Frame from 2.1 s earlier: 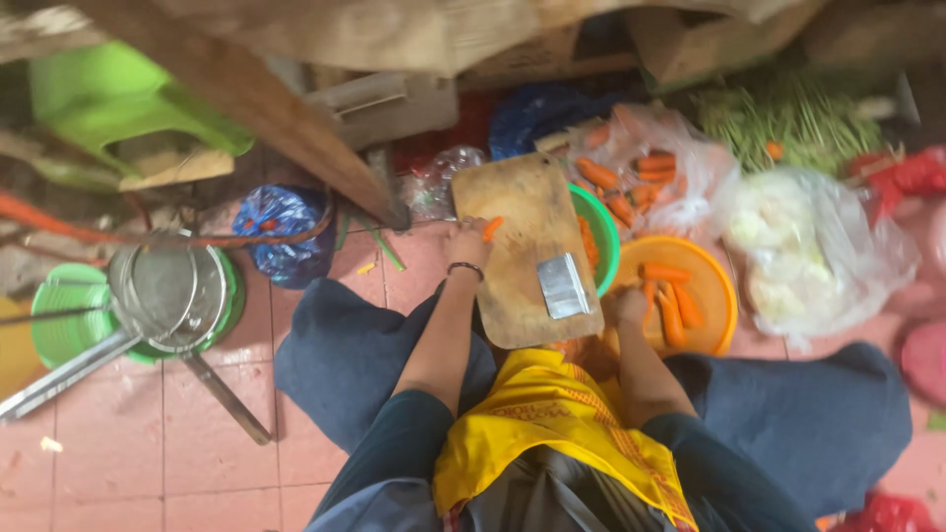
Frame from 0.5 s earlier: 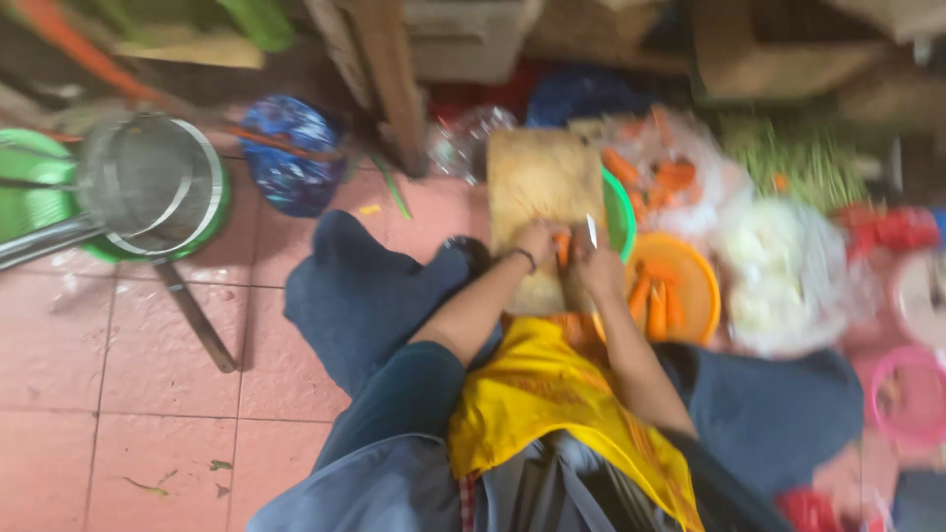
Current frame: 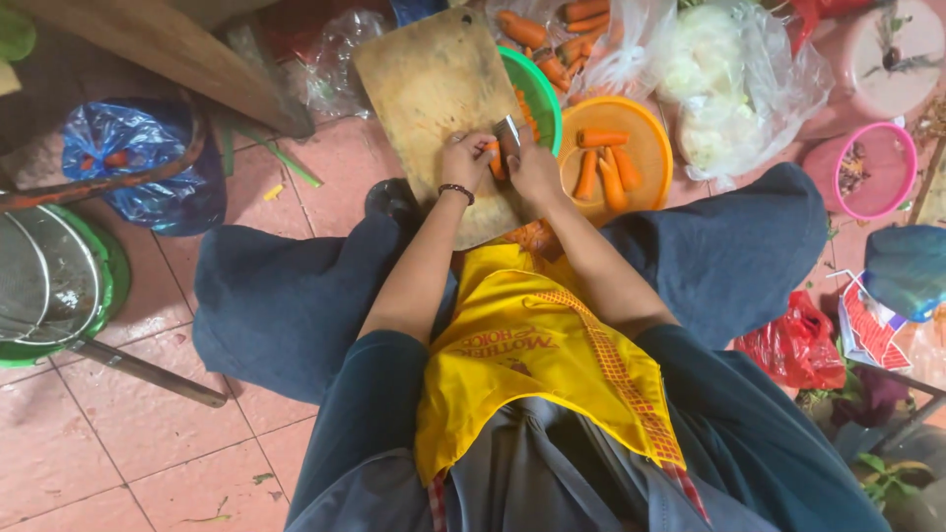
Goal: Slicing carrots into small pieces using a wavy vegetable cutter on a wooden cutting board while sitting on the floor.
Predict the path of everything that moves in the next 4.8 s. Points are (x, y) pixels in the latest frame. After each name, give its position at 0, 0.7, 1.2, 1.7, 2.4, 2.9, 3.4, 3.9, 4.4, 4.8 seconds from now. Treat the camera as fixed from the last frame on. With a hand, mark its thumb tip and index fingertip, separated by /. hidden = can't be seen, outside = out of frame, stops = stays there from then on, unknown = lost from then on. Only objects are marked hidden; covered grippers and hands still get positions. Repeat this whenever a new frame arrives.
wavy metal vegetable cutter: (508, 136) (504, 120) (496, 115) (474, 113) (486, 116) (480, 120) (519, 122) (499, 121) (506, 110) (545, 121)
short peeled carrot piece: (495, 158) (493, 144) (490, 138) (472, 135) (474, 141) (479, 147) (496, 139) (490, 138) (488, 138) (500, 156)
left hand: (493, 153)/(491, 141) (493, 133)/(487, 122) (490, 135)/(487, 123) (469, 140)/(472, 122) (471, 139)/(466, 125) (471, 135)/(467, 127) (490, 142)/(493, 122) (487, 140)/(488, 122) (485, 138)/(482, 117) (493, 146)/(507, 138)
right hand: (510, 158)/(524, 132) (504, 142)/(519, 121) (499, 137)/(510, 118) (487, 137)/(490, 118) (490, 140)/(502, 123) (495, 143)/(499, 125) (517, 142)/(537, 119) (502, 138)/(512, 125) (508, 127)/(530, 102) (543, 135)/(560, 117)

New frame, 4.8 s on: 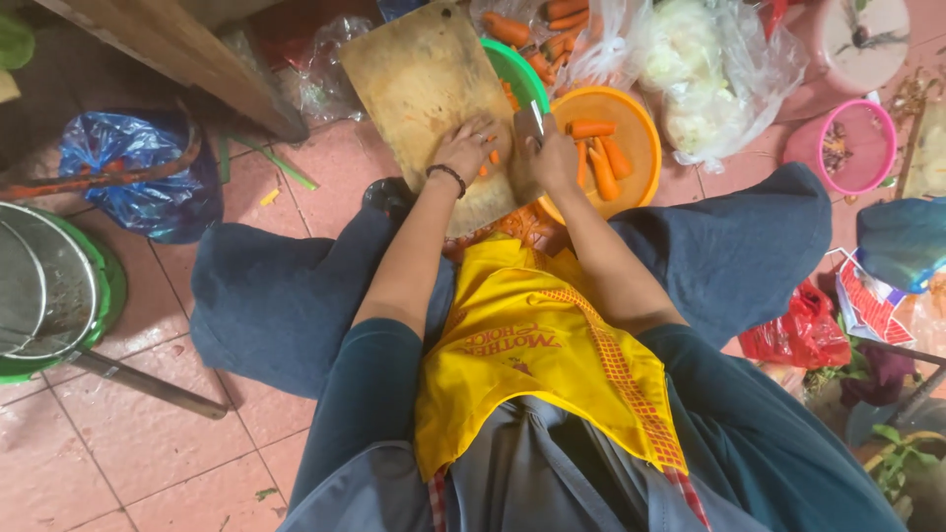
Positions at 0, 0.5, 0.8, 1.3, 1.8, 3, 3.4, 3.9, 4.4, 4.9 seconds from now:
wavy metal vegetable cutter: (531, 123) (513, 116) (506, 111) (510, 118) (501, 117) (466, 115) (461, 119) (474, 116) (472, 117) (511, 113)
short peeled carrot piece: (489, 160) (486, 140) (489, 142) (489, 143) (483, 147) (473, 134) (478, 126) (468, 137) (467, 138) (479, 137)
left hand: (482, 150)/(495, 141) (482, 157)/(482, 128) (485, 157)/(485, 130) (485, 161)/(483, 132) (482, 163)/(479, 133) (464, 147)/(465, 126) (464, 142)/(463, 127) (467, 151)/(464, 135) (468, 154)/(464, 135) (453, 143)/(471, 124)
right hand: (530, 135)/(545, 117) (511, 136)/(522, 118) (508, 129)/(521, 107) (512, 131)/(526, 113) (504, 132)/(516, 119) (484, 134)/(483, 128) (480, 134)/(480, 127) (479, 139)/(486, 104) (479, 139)/(487, 129) (510, 124)/(527, 108)

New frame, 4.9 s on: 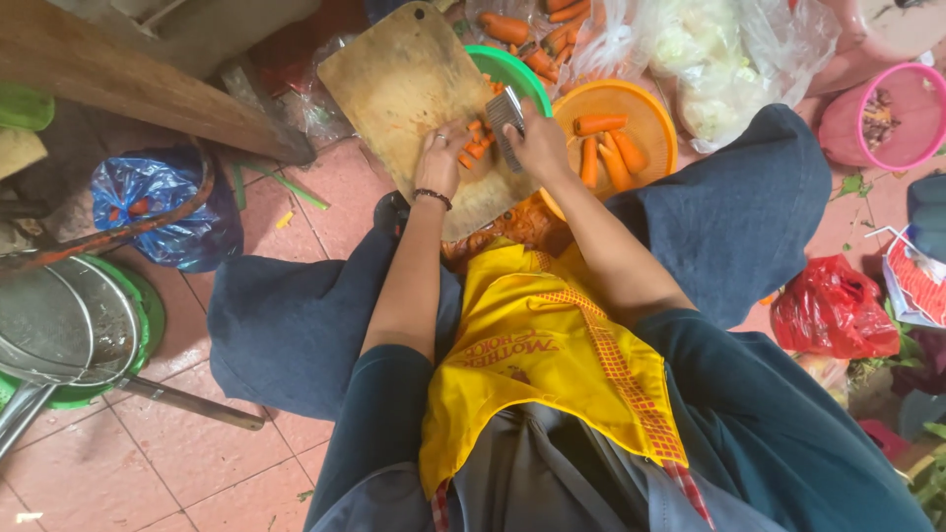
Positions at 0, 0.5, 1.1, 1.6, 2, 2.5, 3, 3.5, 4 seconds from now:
wooden cutting board: (430, 120) (430, 120) (430, 120) (430, 120) (430, 120) (430, 120) (434, 123) (444, 121) (465, 124)
wavy metal vegetable cutter: (504, 114) (478, 138) (459, 135) (517, 122) (499, 131) (463, 167) (528, 99) (613, 94) (578, 121)
short peeled carrot piece: (476, 142) (470, 134) (483, 126) (482, 133) (481, 135) (482, 130) (507, 92) hidden hidden
thick peeled carrot: (600, 124) (600, 124) (600, 124) (600, 124) (600, 124) (600, 124) (600, 124) (612, 118) (621, 112)
left hand: (451, 152)/(466, 131) (460, 154)/(458, 136) (453, 149)/(453, 140) (463, 158)/(477, 137) (475, 150)/(474, 146) (409, 139)/(379, 117) (408, 155)/(358, 134) (415, 157)/(365, 130) (436, 160)/(385, 128)
right hand: (505, 125)/(520, 106) (480, 158)/(491, 141) (476, 156)/(477, 140) (519, 137)/(533, 118) (503, 153)/(514, 137) (471, 174)/(472, 154) (523, 117)/(534, 98) (619, 89)/(624, 79) (581, 113)/(582, 111)

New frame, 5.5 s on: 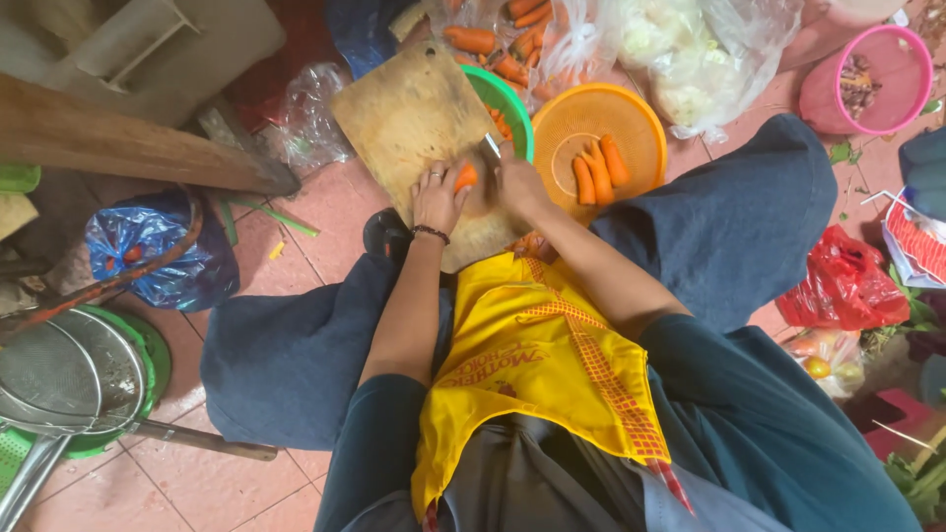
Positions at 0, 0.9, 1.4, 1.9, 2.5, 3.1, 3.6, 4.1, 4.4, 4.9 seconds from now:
wavy metal vegetable cutter: (491, 148) (476, 160) (497, 136) (453, 167) (458, 168) (447, 182) (446, 185) (463, 173) (454, 186) (456, 187)
left hand: (468, 189)/(463, 160) (473, 198)/(467, 171) (458, 199)/(448, 173) (458, 201)/(447, 168) (456, 194)/(445, 191) (456, 193)/(449, 192) (455, 194)/(447, 192) (474, 209)/(469, 199) (461, 206)/(451, 195) (457, 207)/(448, 199)
right hand: (497, 170)/(504, 151) (487, 183)/(486, 163) (505, 161)/(508, 139) (469, 180)/(466, 165) (474, 191)/(475, 172) (470, 196)/(461, 176) (481, 207)/(458, 171) (483, 195)/(470, 159) (480, 203)/(461, 175) (475, 203)/(465, 180)

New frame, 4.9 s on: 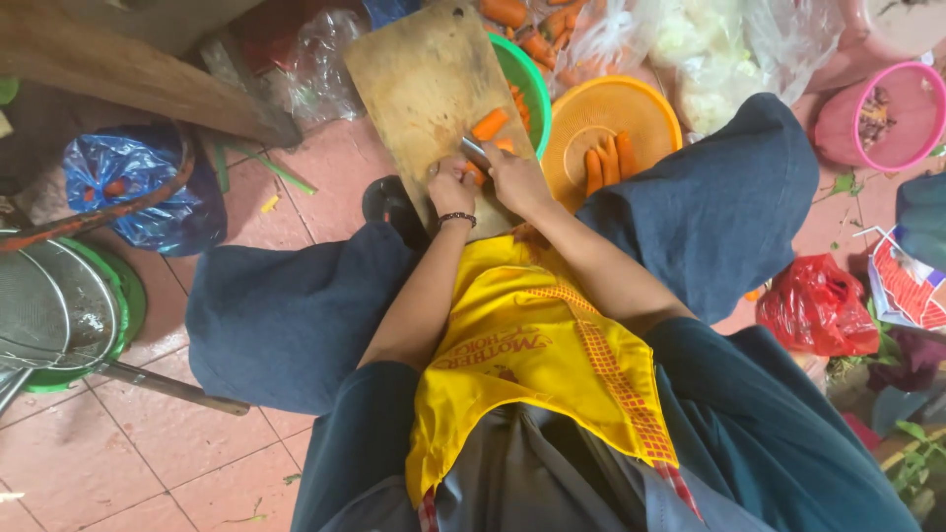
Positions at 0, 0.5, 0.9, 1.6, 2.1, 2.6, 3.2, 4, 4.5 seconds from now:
wavy metal vegetable cutter: (475, 151) (464, 145) (485, 141) (479, 142) (486, 137) (471, 137) (481, 178) (463, 129) (476, 127)
thick peeled carrot: (483, 149) (486, 130) (483, 141) (489, 137) (487, 137) (487, 119) (478, 140) (495, 116) (486, 126)
left hand: (470, 172)/(462, 163) (464, 160)/(461, 159) (467, 171)/(482, 155) (477, 170)/(473, 145) (472, 166)/(473, 153) (468, 157)/(467, 156) (463, 158)/(466, 132) (461, 154)/(460, 147) (462, 156)/(457, 143)
right hand: (492, 171)/(485, 144) (488, 162)/(478, 135) (503, 160)/(501, 142) (498, 166)/(500, 150) (496, 159)/(502, 138) (490, 160)/(490, 142) (496, 189)/(497, 166) (485, 156)/(483, 140) (485, 150)/(490, 126)

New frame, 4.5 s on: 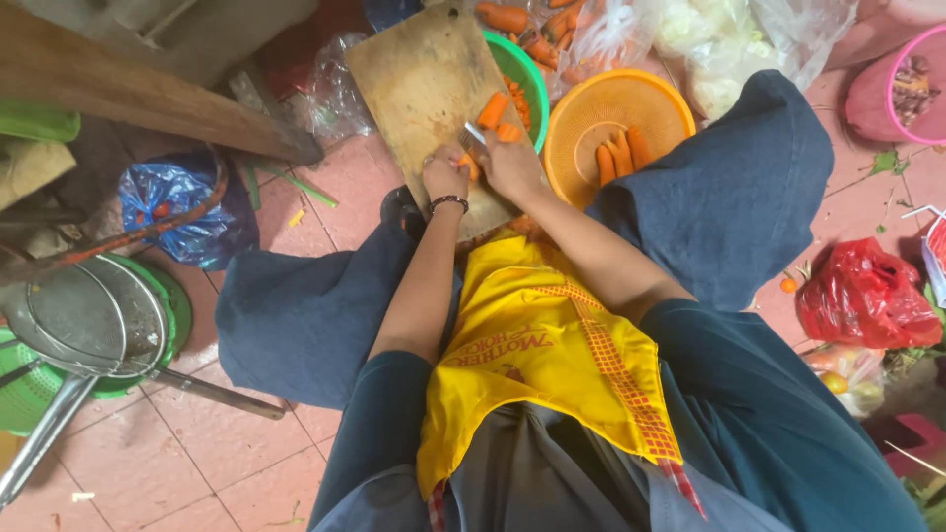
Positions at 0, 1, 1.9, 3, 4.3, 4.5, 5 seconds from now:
wavy metal vegetable cutter: (473, 136) (470, 126) (462, 130) (479, 137) (487, 161) (503, 126) (474, 128)
thick peeled carrot: (485, 134) (481, 125) (489, 126) (504, 136) (498, 125) (501, 124) (504, 118)
left hand: (463, 165)/(457, 153) (458, 159)/(456, 147) (464, 172)/(457, 147) (480, 178)/(475, 160) (454, 117)/(447, 96) (479, 146)/(476, 133) (475, 158)/(470, 147)
right hand: (483, 157)/(486, 134) (477, 148)/(486, 119) (472, 149)/(475, 130) (488, 154)/(493, 136) (497, 175)/(496, 142) (510, 149)/(515, 123) (488, 145)/(488, 126)

